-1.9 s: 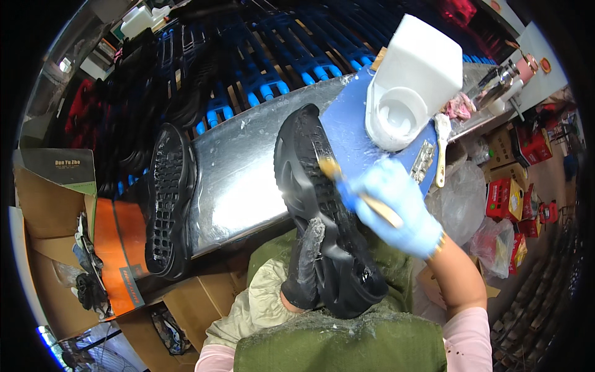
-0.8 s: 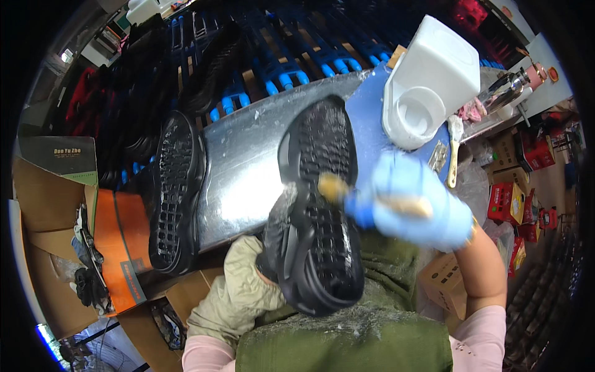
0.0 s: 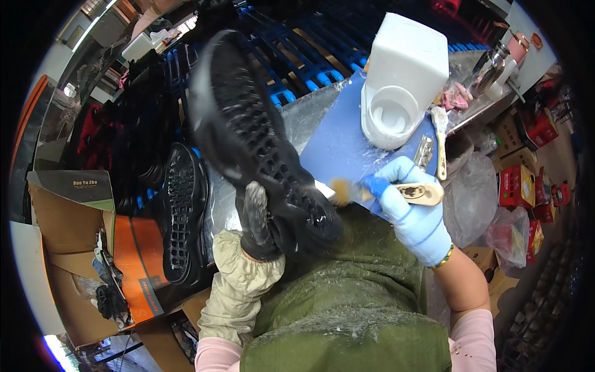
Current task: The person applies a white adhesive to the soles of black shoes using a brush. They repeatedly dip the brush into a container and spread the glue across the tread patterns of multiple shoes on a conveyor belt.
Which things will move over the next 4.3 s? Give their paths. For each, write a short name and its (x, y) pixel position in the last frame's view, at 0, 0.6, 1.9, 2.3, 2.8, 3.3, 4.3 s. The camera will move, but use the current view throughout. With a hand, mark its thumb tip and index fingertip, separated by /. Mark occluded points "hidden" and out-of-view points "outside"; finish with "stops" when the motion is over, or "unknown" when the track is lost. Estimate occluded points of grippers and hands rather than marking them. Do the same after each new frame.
wooden-handled glue brush: (383, 193) (360, 185) (286, 31) (272, 160) (360, 109) (395, 175) (419, 33)
black shoe sole: (262, 149) (278, 175) (311, 212) (300, 233) (289, 216) (295, 218) (295, 207)
left hand: (258, 185)/(286, 177) (288, 192)/(315, 185) (270, 241)/(310, 230) (257, 249)/(303, 234) (238, 253)/(289, 231) (238, 252)/(291, 230) (254, 247)/(297, 236)
right hand: (365, 191)/(364, 196) (356, 183)/(350, 181) (283, 12)/(256, 18) (287, 141)/(262, 143) (427, 118)/(387, 98) (459, 180)/(395, 152) (422, 24)/(402, 21)

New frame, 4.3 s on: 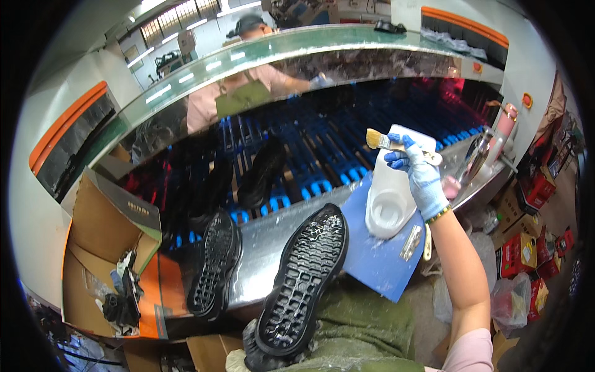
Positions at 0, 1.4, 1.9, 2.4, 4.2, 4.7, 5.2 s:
wooden-handled glue brush: (403, 147) (396, 138) (407, 136) (407, 138) (400, 136) (403, 136) (399, 172)
black shoe sole: (302, 279) (318, 23) (318, 23) (318, 23) hidden hidden hidden
black shoe sole: (214, 264) (282, 188) (381, 23) (364, 30) (364, 30) hidden hidden
black shoe sole: hidden hidden hidden (215, 187) (251, 162) (249, 207) (246, 258)
black shoe sole: hidden hidden hidden (267, 169) (267, 169) (278, 186) (206, 255)
left hand: (268, 301)/(302, 298) (277, 238)/(271, 177) (383, 40)/(363, 10) (249, 208)/(243, 194) (227, 173)/(222, 183) (233, 195)/(240, 202) (226, 279)/(230, 265)
right hand: (404, 140)/(391, 138) (395, 135)/(386, 132) (403, 132)/(395, 127) (411, 133)/(401, 129) (400, 130)/(392, 125) (405, 131)/(396, 127) (405, 166)/(392, 161)

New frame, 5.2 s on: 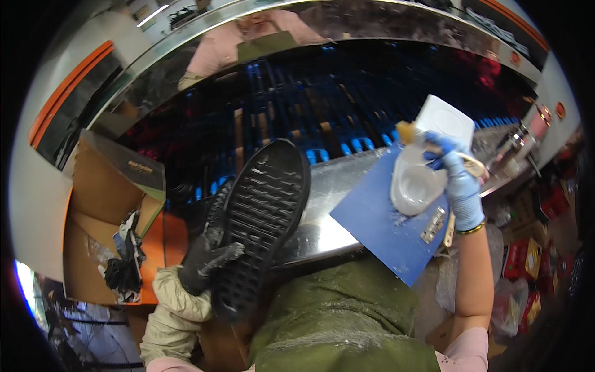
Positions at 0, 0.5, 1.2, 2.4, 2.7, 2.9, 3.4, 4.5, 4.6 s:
wooden-handled glue brush: (441, 150) (434, 191) (325, 263) (324, 279) (332, 308) (341, 304) (454, 194) (429, 195) (430, 197)
black shoe sole: (260, 223) (319, 251) (317, 255) (319, 251) (328, 243) (333, 240) (335, 245) stops
black shoe sole: (216, 216) (217, 235) stops
left hand: (236, 245)/(242, 229) (287, 263)/(330, 271) (294, 268)/(332, 273) (305, 258)/(322, 252) (295, 257)/(325, 263) (301, 254)/(339, 258) (305, 249)/(348, 255) (311, 245)/(350, 248) (314, 244)/(353, 246)
right hand: (449, 146)/(434, 136) (427, 184)/(427, 187) (317, 264)/(317, 263) (324, 270)/(320, 268) (329, 307)/(320, 300) (339, 294)/(334, 294) (453, 188)/(443, 186) (427, 189)/(423, 188) (426, 191)/(422, 189)

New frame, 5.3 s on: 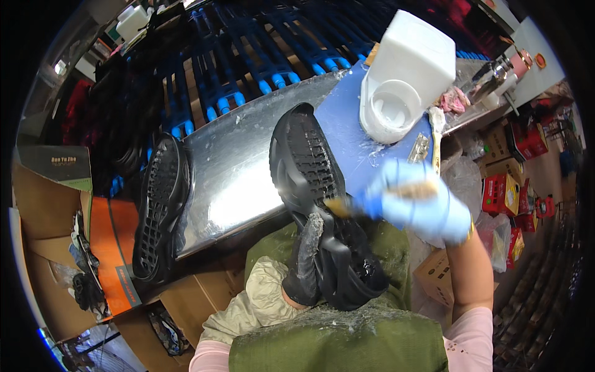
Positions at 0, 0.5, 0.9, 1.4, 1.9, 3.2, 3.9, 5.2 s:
wooden-handled glue brush: (381, 198) (333, 157) (347, 151) (374, 222) (365, 225) (415, 65) (275, 237) (445, 175)
black shoe sole: (324, 206) (306, 220) (310, 210) (301, 194) (258, 157) (311, 222) (317, 231) (308, 202)
left hand: (319, 218)/(340, 207) (296, 221)/(325, 210) (290, 199)/(324, 193) (282, 191)/(316, 186) (259, 190)/(290, 177) (271, 259)/(296, 248) (281, 265)/(299, 246) (309, 230)/(318, 206)
right hand: (372, 206)/(372, 209) (322, 163)/(314, 157) (340, 158)/(340, 158) (367, 221)/(359, 220) (356, 223)/(355, 224) (380, 83)/(382, 65) (296, 280)/(278, 278) (377, 223)/(407, 208)

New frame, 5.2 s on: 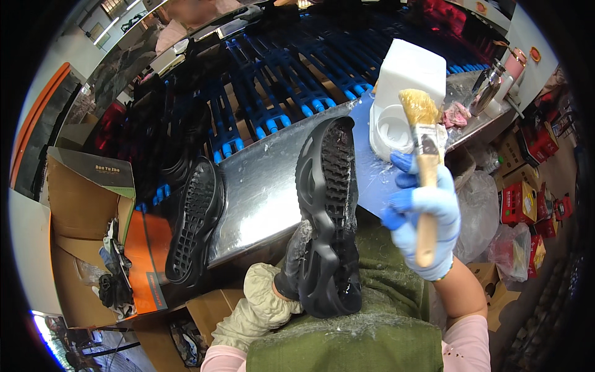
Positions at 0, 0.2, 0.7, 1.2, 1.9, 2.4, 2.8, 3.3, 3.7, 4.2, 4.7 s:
wooden-handled glue brush: (427, 172) (399, 160) (349, 240) (357, 239) (443, 204) (436, 194) (374, 161) (299, 57) (403, 37) (420, 51) (409, 48)
black shoe sole: (328, 216) (329, 218) (337, 221) (332, 210) (329, 209) (327, 210) (328, 226) (341, 234) (290, 216) outside outside
black shoe sole: (194, 220) (194, 220) (194, 220) (194, 220) (194, 220) (194, 220) (194, 220) (194, 220) (194, 220) (194, 220) (199, 196)
left hand: (329, 241)/(337, 219) (333, 241)/(346, 226) (332, 251)/(346, 238) (354, 235)/(341, 219) (329, 241)/(340, 227) (321, 237)/(333, 216) (338, 260)/(343, 239) (347, 281)/(354, 252) (243, 252)/(287, 229) outside (191, 196)/(168, 176)
right hand: (378, 218)/(396, 199) (448, 163)/(408, 168) (398, 209)/(384, 244) (413, 215)/(391, 245) (495, 205)/(474, 223) (483, 202)/(464, 214) (351, 205)/(361, 178) (289, 85)/(286, 74) (398, 27)/(389, 33) (424, 37)/(413, 44) (411, 36)/(401, 39)

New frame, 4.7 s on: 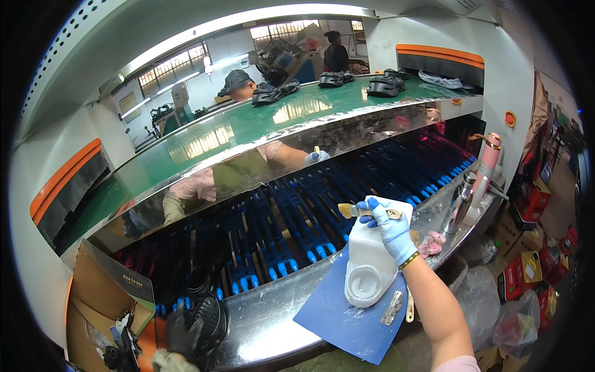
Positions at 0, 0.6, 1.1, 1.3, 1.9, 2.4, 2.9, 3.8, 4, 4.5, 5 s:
wooden-handled glue brush: (369, 212) (378, 273) (397, 294) (335, 308) (304, 315) (307, 356) (317, 355) (349, 337) outside (355, 294) (369, 321)
black shoe sole: (206, 325) (293, 359) (294, 349) (293, 349) (294, 357) (291, 354) (297, 347) (298, 341) (301, 339) (295, 348) (296, 354)
left hand: (199, 322)/(182, 303) (257, 371)/(275, 370) (284, 361)/(315, 360) (273, 360)/(307, 360) (270, 368)/(308, 368) (283, 365)/(304, 364) (289, 356)/(312, 354) (288, 357)/(321, 356) (295, 360)/(317, 354) (273, 352)/(303, 347) (292, 350)/(313, 342)
right hand: (370, 201)/(363, 202) (367, 274)/(368, 270) (406, 282)/(399, 279) (342, 298)/(333, 299) (296, 313)/(297, 313) (299, 358)/(300, 358) (311, 352)/(307, 353) (356, 326)/(348, 329) outside (346, 297)/(345, 294) (373, 313)/(367, 313)

